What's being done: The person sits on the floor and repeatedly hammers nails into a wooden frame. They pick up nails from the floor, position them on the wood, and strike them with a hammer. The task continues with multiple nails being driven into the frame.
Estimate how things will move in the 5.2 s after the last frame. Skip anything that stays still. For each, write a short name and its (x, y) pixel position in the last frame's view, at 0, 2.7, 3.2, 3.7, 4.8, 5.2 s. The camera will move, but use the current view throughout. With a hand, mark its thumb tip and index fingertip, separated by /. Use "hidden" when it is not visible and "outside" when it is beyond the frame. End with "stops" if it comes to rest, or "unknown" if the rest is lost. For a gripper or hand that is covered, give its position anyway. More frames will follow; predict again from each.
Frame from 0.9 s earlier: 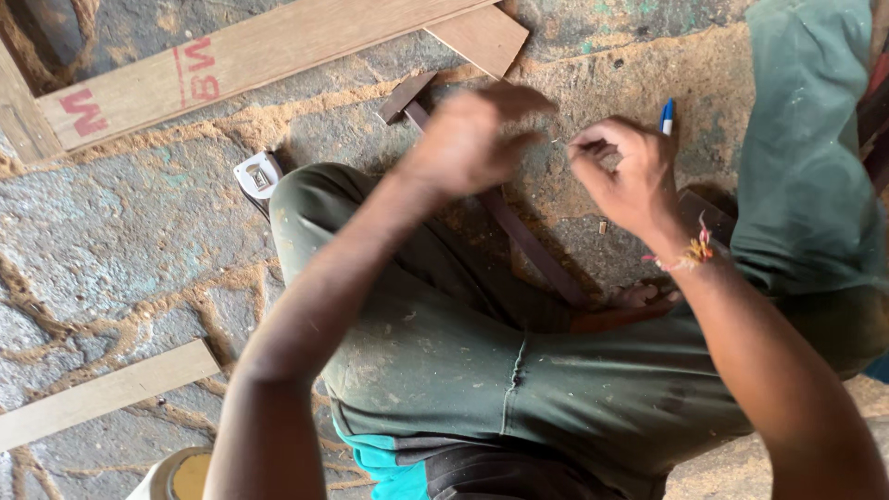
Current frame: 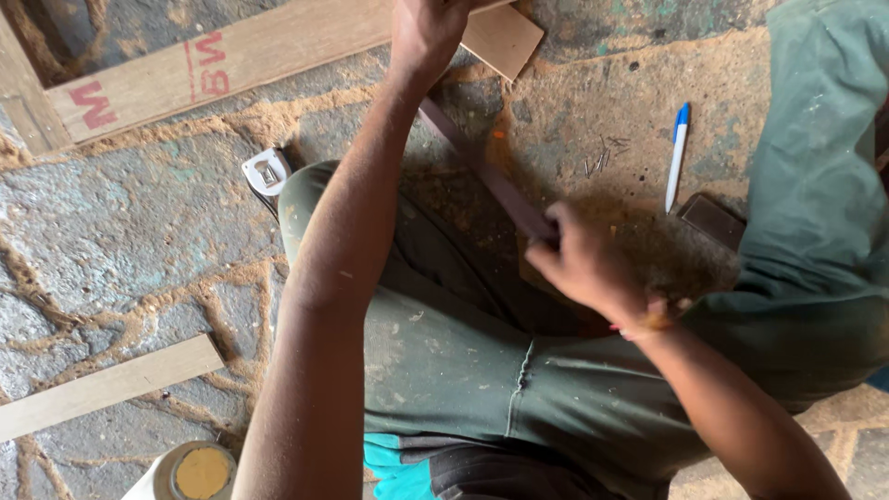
hammer with dark reddish handle: (483, 169) (578, 110) (665, 81) (640, 83) (558, 176) (522, 205)
right hand: (529, 243)/(544, 216) (564, 180)/(583, 180) (575, 167)/(594, 173) (562, 164)/(590, 150) (549, 225)/(544, 251) (587, 192)/(595, 182)

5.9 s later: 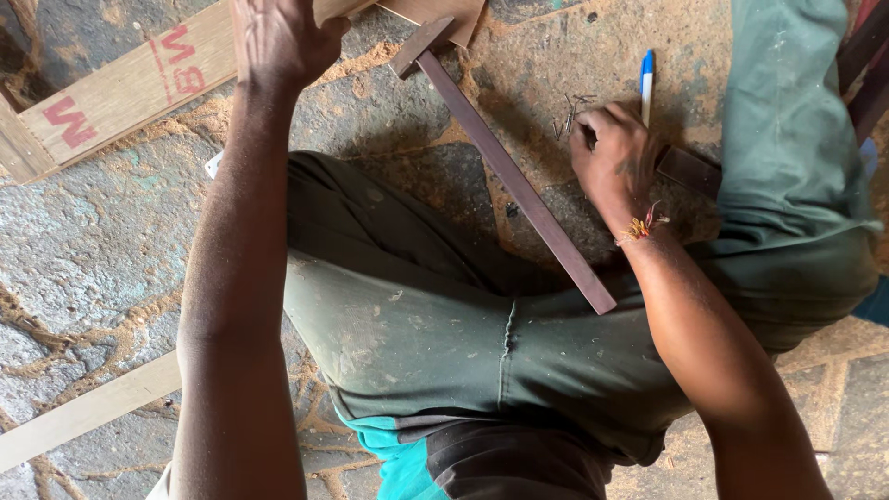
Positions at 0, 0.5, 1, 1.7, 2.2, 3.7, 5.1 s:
hammer with dark reddish handle: (503, 167) (503, 167) (503, 167) (503, 167) (532, 143) (445, 172) (445, 172)
wooden frame with red lettering: (222, 44) (222, 44) (222, 44) (222, 44) (222, 44) (222, 44) (277, 9)
left hand: (335, 27)/outside (336, 19)/outside (401, 20)/outside (521, 141)/(534, 126) outside unknown
right hand: (576, 127)/(579, 122) (584, 130)/(588, 124) (626, 125)/(655, 114) (551, 186)/(581, 154) (530, 225)/(541, 226) (475, 128)/(495, 124) (413, 140)/(427, 122)

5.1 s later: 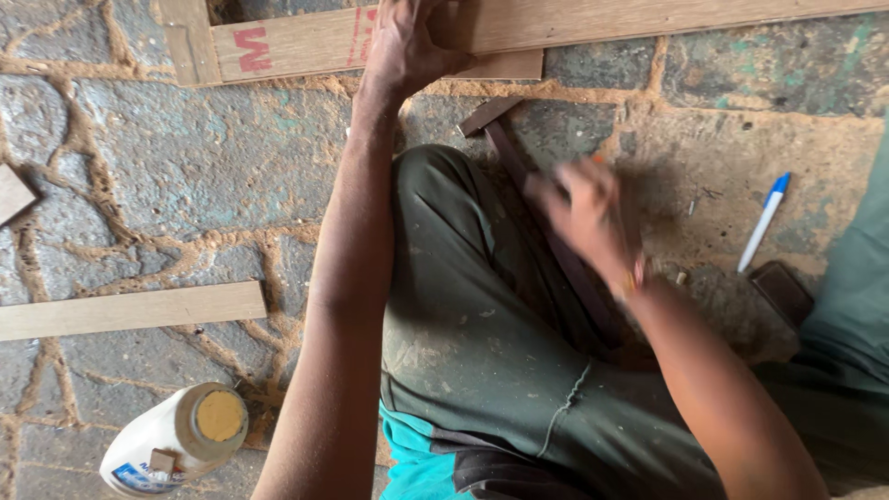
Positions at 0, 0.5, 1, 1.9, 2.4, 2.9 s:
hammer with dark reddish handle: (545, 215) (563, 226) (559, 230) (559, 230) (572, 219) (595, 162)
wooden frame with red lettering: (465, 28) (475, 35) (463, 48) (453, 38) stops
left hand: (468, 61)/outside (453, 60)/outside (459, 74)/(443, 83) (487, 68)/(480, 27) (492, 52)/(480, 1) (492, 55)/outside
right hand: (538, 187)/(557, 177) (564, 251)/(586, 239) (629, 57)/(654, 3) (558, 225)/(607, 208) (583, 266)/(589, 255) (580, 222)/(599, 196)

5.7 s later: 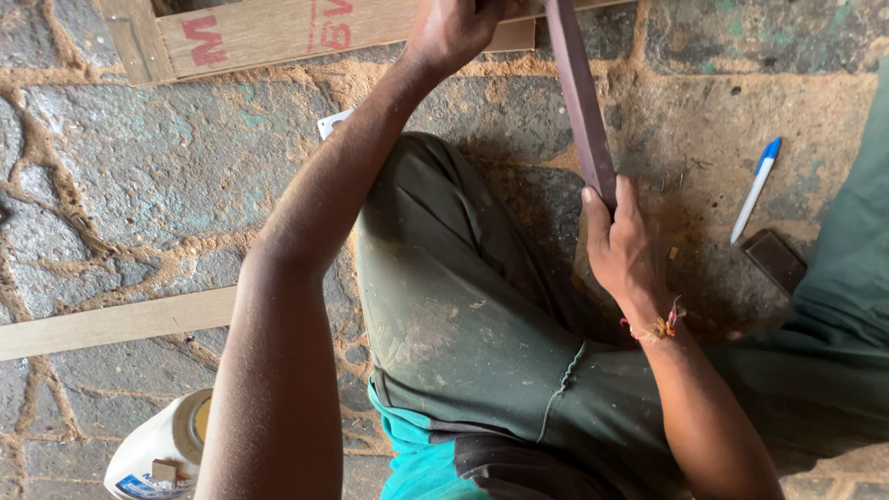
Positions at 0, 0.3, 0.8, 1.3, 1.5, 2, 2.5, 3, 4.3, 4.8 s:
hammer with dark reddish handle: (590, 132) (588, 137) (631, 104) (573, 125) (636, 94) (630, 121) (591, 128) (591, 229) (611, 239) (562, 132)
right hand: (587, 194)/(605, 184) (582, 200)/(602, 195) (596, 182)/(608, 185) (583, 183)/(604, 191) (603, 184)/(612, 192) (587, 170)/(607, 173) (585, 181)/(607, 178) (601, 269)/(588, 286) (616, 283)/(607, 288) (568, 215)/(585, 213)

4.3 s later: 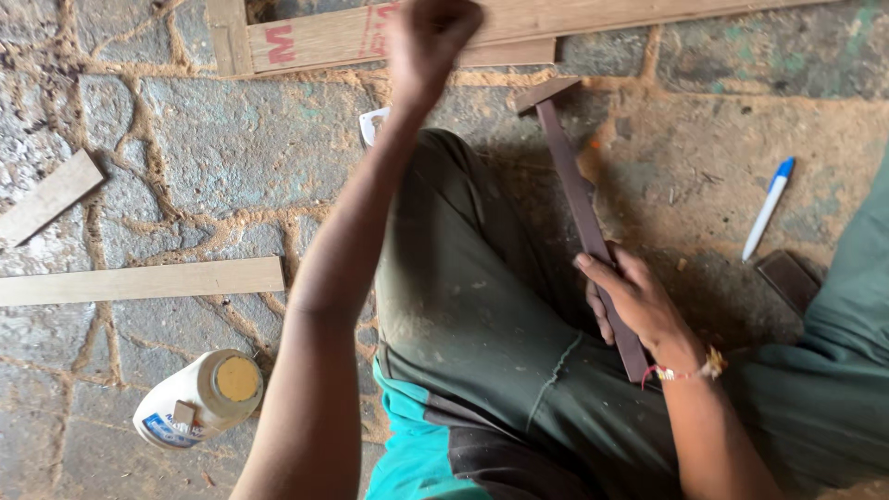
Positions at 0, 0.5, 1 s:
hammer with dark reddish handle: (585, 219) (535, 111) (506, 98)
left hand: (478, 17)/(475, 13) (444, 9)/(439, 11) (446, 9)/(435, 6)
right hand: (584, 259)/(580, 269) (537, 185)/(555, 187) (512, 168)/(534, 159)

